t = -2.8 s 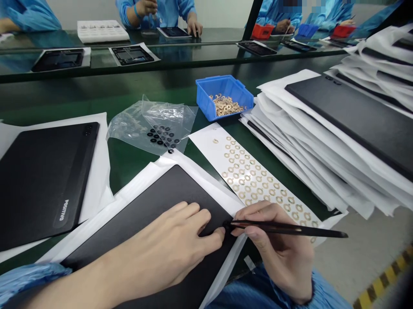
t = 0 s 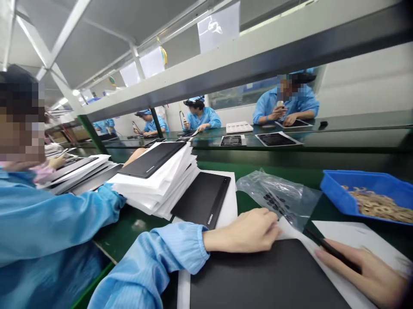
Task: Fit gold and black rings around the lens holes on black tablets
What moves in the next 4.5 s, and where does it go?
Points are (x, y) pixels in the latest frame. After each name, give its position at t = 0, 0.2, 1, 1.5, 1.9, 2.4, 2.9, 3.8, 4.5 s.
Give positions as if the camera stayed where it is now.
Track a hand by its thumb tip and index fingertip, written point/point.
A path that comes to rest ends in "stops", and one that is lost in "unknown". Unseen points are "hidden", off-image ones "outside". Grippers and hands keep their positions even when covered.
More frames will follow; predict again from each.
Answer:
black tweezers: hidden hidden (363, 258) (354, 246) outside outside outside outside outside
black tablet with white sheet: (265, 276) (271, 276) (257, 243) (206, 196) (199, 191) stops
left hand: (283, 232)/(275, 234) (290, 240)/(281, 239) (245, 174)/(245, 172) (209, 173)/(205, 169) (345, 282)/(346, 256) outside/(359, 283) outside/(396, 300) outside outside

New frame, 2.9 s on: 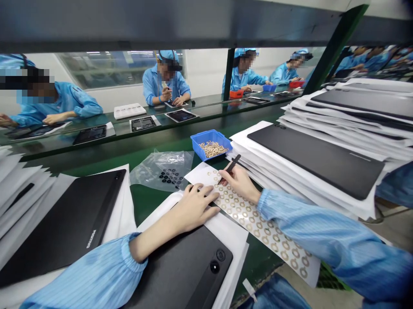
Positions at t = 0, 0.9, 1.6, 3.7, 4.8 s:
black tweezers: (230, 167) (234, 218) (236, 217) (256, 167) (173, 172)
gold ring: hidden (221, 252) (221, 251) (231, 198) hidden
left hand: (219, 209)/(221, 198) (203, 269)/(217, 264) (204, 269)/(218, 265) (215, 274)/(221, 257) (163, 189)/(163, 193)
right hand: (218, 171)/(222, 175) (222, 219)/(229, 229) (221, 221)/(228, 229) (231, 167)/(235, 175) (169, 177)/(170, 175)

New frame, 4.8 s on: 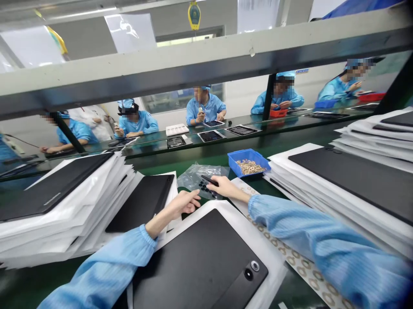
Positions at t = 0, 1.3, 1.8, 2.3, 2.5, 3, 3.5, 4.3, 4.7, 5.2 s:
black tweezers: (211, 181) (213, 183) (211, 184) (214, 181) (216, 177) (231, 170) (250, 201) (265, 244) (262, 254) (298, 257)
black ring: hidden hidden hidden hidden hidden (219, 183) (239, 223) (256, 264) (256, 262) (257, 260)
left hand: (203, 193)/(202, 197) (210, 188)/(210, 189) (211, 188)/(211, 189) unknown
right hand: (208, 185)/(208, 183) (208, 188)/(211, 191) (207, 188)/(209, 187) (209, 185)/(209, 184) (209, 184)/(208, 182) (219, 181)/(227, 187) (239, 217)/(247, 226) (258, 259)/(265, 268) (258, 259)/(274, 269) (280, 245)/(276, 263)

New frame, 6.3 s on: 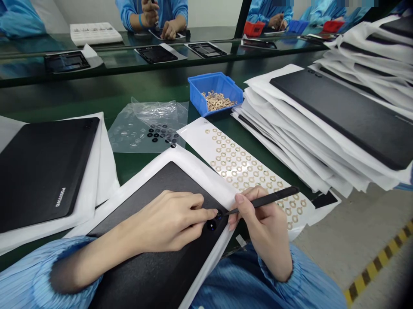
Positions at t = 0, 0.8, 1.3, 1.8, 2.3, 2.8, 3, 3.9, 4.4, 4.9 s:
black tweezers: (263, 201) (268, 206) (259, 198) (260, 198) (260, 199) (261, 199) (261, 199) (246, 138) (115, 122) (187, 143)
left hand: (202, 218)/(218, 216) (201, 222)/(217, 221) (202, 221)/(218, 219) (203, 223)/(217, 222) (203, 223)/(215, 222) (202, 223)/(217, 221) (202, 222)/(216, 221) (202, 224)/(210, 224) (202, 223)/(207, 221) (154, 170)/(148, 164)
right hand: (236, 193)/(242, 209) (245, 201)/(245, 208) (236, 192)/(243, 206) (236, 189)/(245, 208) (235, 190)/(244, 209) (235, 191)/(243, 209) (235, 191)/(242, 208) (197, 155)/(216, 171) (109, 127)/(117, 133) (174, 148)/(191, 155)

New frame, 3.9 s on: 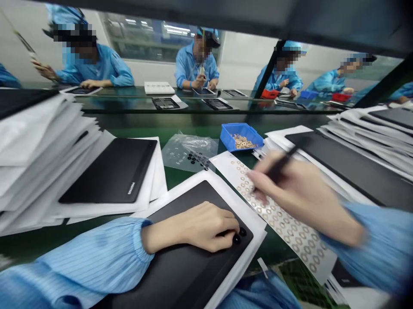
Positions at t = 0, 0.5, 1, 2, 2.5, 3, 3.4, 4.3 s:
black tweezers: (275, 169) (178, 146) (226, 168) (232, 166) (233, 167) (272, 162) (260, 156) (262, 169)
black tablet with white sheet: (187, 243) (187, 243) (187, 243) (200, 207) (142, 186) (104, 171) stops
left hand: (231, 234)/(237, 239) (230, 235)/(233, 235) (195, 184)/(189, 178) (196, 173)/(190, 173) unknown
right hand: (244, 174)/(255, 186) (173, 149)/(177, 153) (217, 170)/(227, 177) (222, 171)/(220, 174) (220, 166)/(229, 182) (259, 145)/(262, 166) (247, 153)/(251, 159) (248, 167)/(252, 175)

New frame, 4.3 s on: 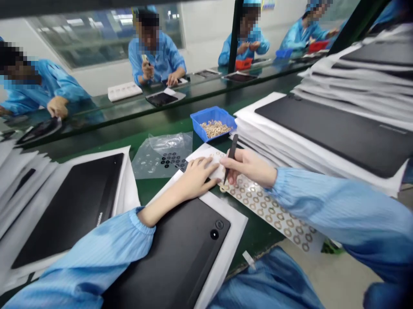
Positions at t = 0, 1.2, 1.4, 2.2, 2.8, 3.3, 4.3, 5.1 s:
black tweezers: (230, 158) (225, 191) (226, 190) (226, 190) (227, 191) (227, 190) (234, 193) (219, 107)
gold ring: (223, 189) (220, 222) (219, 222) (220, 222) (220, 222) (220, 222) hidden hidden
left hand: (218, 178)/(219, 167) (201, 236)/(216, 234) (201, 236)/(215, 233) (202, 235)/(216, 232) (203, 235)/(217, 230) (205, 235)/(220, 227) (213, 246)/(223, 226) (204, 228)/(212, 221)
right hand: (213, 161)/(224, 167) (210, 198)/(221, 200) (210, 197)/(221, 199) (211, 198)/(221, 199) (213, 197)/(222, 199) (213, 198)/(222, 200) (218, 204)/(222, 210) (214, 107)/(214, 108)

